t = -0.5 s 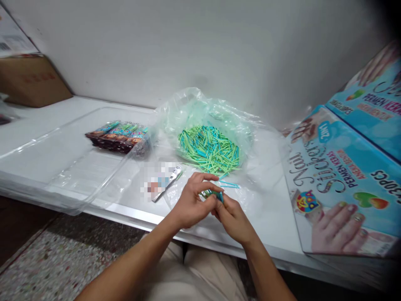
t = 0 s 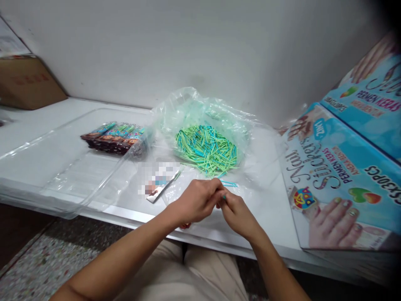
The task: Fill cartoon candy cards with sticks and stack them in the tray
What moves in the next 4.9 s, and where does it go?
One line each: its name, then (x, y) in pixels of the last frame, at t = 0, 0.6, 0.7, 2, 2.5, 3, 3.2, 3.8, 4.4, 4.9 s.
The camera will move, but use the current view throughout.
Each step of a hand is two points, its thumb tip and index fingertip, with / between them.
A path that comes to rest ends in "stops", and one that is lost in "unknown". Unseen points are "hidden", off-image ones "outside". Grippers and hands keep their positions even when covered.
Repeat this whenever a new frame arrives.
cartoon candy card: (186, 225) (190, 221) (191, 213) (197, 203) (194, 208) (191, 207) (195, 196) (204, 201) (190, 199) (181, 191)
bunch of green and blue sticks: (222, 197) (219, 194) (219, 193) (225, 188) (223, 186) (218, 191) (216, 194) (211, 200) hidden hidden
left hand: (223, 192)/(223, 196) (229, 167)/(230, 160) (219, 171)/(217, 165) (213, 194)/(210, 200) (210, 198)/(209, 203) (210, 202)/(207, 205) (207, 198)/(205, 201) (201, 200)/(206, 200) (205, 196)/(206, 199) (186, 169)/(188, 169)
right hand: (219, 197)/(218, 204) (216, 202)/(216, 206) (216, 198)/(218, 204) (222, 191)/(218, 195) (220, 191)/(218, 197) (217, 198)/(217, 204) (216, 200)/(222, 208) (216, 206)/(218, 205) (186, 187)/(186, 165) (185, 193)/(182, 201)

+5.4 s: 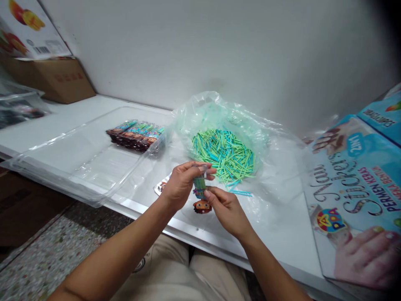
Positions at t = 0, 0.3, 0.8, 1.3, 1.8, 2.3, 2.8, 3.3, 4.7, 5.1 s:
cartoon candy card: (201, 191) (201, 189) (150, 125) (151, 131) (151, 140) hidden hidden hidden hidden hidden
cartoon candy card: hidden hidden (174, 181) (174, 181) (174, 181) (177, 181) (180, 183) (196, 206) (177, 179) (171, 182)
bunch of green and blue sticks: hidden hidden hidden hidden hidden hidden hidden (239, 192) (209, 181) (201, 176)
left hand: (207, 168)/(210, 168) (206, 167)/(209, 170) (149, 115)/(155, 117) (155, 122)/(149, 118) (160, 134)/(161, 129) (148, 91)/(144, 89) (189, 168)/(186, 155) (211, 196)/(207, 199) (187, 173)/(180, 176) (184, 176)/(173, 171)
right hand: (205, 191)/(198, 196) (205, 190)/(198, 192) (212, 182)/(206, 182) (215, 190)/(211, 191) (206, 189)/(201, 191) (186, 172)/(192, 171) (199, 168)/(196, 174) (246, 193)/(242, 191) (212, 185)/(211, 184) (205, 176)/(205, 176)

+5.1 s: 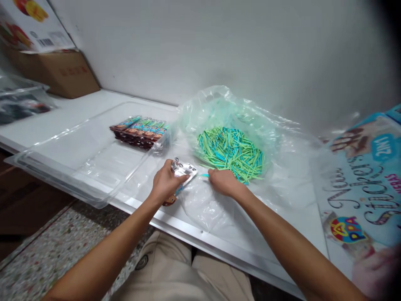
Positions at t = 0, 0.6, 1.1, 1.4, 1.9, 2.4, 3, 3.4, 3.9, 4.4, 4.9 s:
cartoon candy card: (175, 181) (176, 175) (184, 174) (187, 162) (197, 173) (236, 164) (212, 182) (215, 198) (219, 196) (217, 195) (217, 200)
bunch of green and blue sticks: (206, 176) (226, 168) (241, 178) (240, 174) (239, 175) (241, 181) (244, 193) (241, 195) (241, 198) (241, 201) (238, 208)
left hand: (189, 175)/(178, 170) (195, 165)/(185, 158) (203, 163)/(195, 160) (212, 160)/(200, 145) (213, 166)/(209, 156) (238, 161)/(235, 162) (230, 181)/(226, 184) (230, 188)/(226, 193) (239, 190)/(235, 190) (232, 192)/(232, 192) (232, 198)/(228, 199)
right hand: (211, 176)/(211, 176) (228, 171)/(227, 169) (242, 178)/(243, 179) (245, 176)/(242, 176) (243, 176)/(241, 175) (236, 188)/(235, 193) (238, 188)/(230, 190) (235, 196)/(230, 205) (235, 202)/(236, 215) (234, 202)/(235, 217) (232, 207)/(231, 222)

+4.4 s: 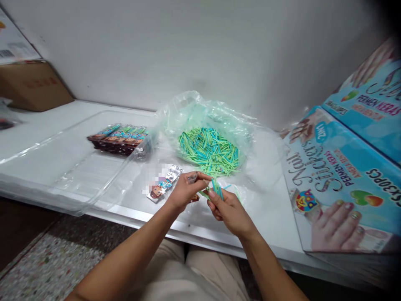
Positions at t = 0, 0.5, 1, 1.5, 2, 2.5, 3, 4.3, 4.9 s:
cartoon candy card: (193, 186) (193, 189) (196, 191) (199, 188) (201, 188) (203, 193) (206, 196) (192, 185) (193, 208)
bunch of green and blue sticks: (216, 189) (213, 195) (215, 200) (213, 202) (214, 202) (217, 202) (215, 190) (224, 213) (227, 213)
left hand: (207, 183)/(208, 183) (208, 188)/(205, 189) (212, 192)/(209, 193) (212, 198)/(214, 197) (215, 199)/(213, 199) (214, 197)/(217, 198) (217, 197)/(218, 199) (213, 171)/(203, 167) (209, 197)/(206, 204)
right hand: (209, 191)/(212, 204) (208, 195)/(210, 209) (209, 200)/(209, 213) (210, 204)/(210, 214) (209, 205)/(211, 217) (210, 204)/(211, 215) (218, 198)/(210, 193) (215, 210)/(211, 220) (220, 224)/(219, 230)

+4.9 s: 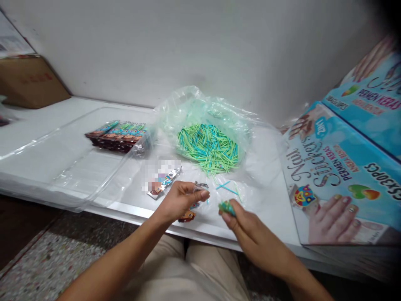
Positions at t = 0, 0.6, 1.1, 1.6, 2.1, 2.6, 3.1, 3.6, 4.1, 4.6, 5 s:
cartoon candy card: (193, 203) (198, 195) (202, 195) (184, 184) (171, 151) (134, 129) (134, 138) hidden hidden hidden hidden
cartoon candy card: hidden hidden hidden hidden hidden (163, 179) (163, 179) (163, 179) (169, 187) (181, 199) (174, 199)
bunch of green and blue sticks: (227, 208) (213, 196) (211, 190) hidden hidden hidden hidden hidden hidden hidden hidden
left hand: (209, 193)/(206, 200) (206, 195)/(203, 201) (213, 200)/(211, 208) (195, 165)/(200, 170) (171, 142)/(174, 147) (134, 125)/(126, 115) (141, 125)/(135, 124) (173, 111)/(173, 116) (179, 178)/(172, 158) (192, 181)/(188, 186) (185, 178)/(184, 182)
right hand: (220, 219)/(219, 224) (217, 206)/(210, 205) (203, 199)/(194, 183) (193, 188)/(191, 177) (192, 176)/(186, 170) (211, 187)/(208, 183) (203, 191)/(200, 188) (184, 180)/(185, 178) (181, 174)/(182, 178) (233, 187)/(233, 188) (226, 184)/(224, 186)

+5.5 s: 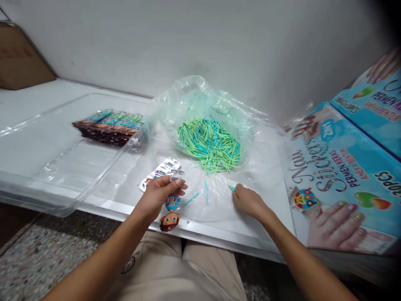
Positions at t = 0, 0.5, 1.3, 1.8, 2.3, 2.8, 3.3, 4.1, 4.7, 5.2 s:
cartoon candy card: (172, 203) (171, 205) (168, 205) (168, 205) (172, 204) (184, 166) (188, 181) (194, 191) (198, 185) (200, 186)
bunch of green and blue sticks: (232, 189) (204, 187) (215, 169) (218, 170) (205, 170) (215, 178) (218, 184) (219, 197) (220, 200) (221, 201)
left hand: (185, 181)/(184, 185) (182, 183)/(182, 187) (179, 182)/(179, 186) (180, 182)/(180, 186) (184, 183)/(184, 186) (189, 164)/(192, 165) (206, 175)/(199, 166) (215, 191)/(213, 193) (218, 194)/(215, 198) (215, 196)/(217, 196)
right hand: (237, 192)/(239, 194) (205, 190)/(209, 193) (213, 171)/(214, 171) (221, 170)/(221, 172) (206, 176)/(208, 176) (216, 167)/(212, 170) (212, 186)/(205, 195) (210, 200)/(208, 211) (210, 201)/(213, 220) (212, 204)/(214, 224)

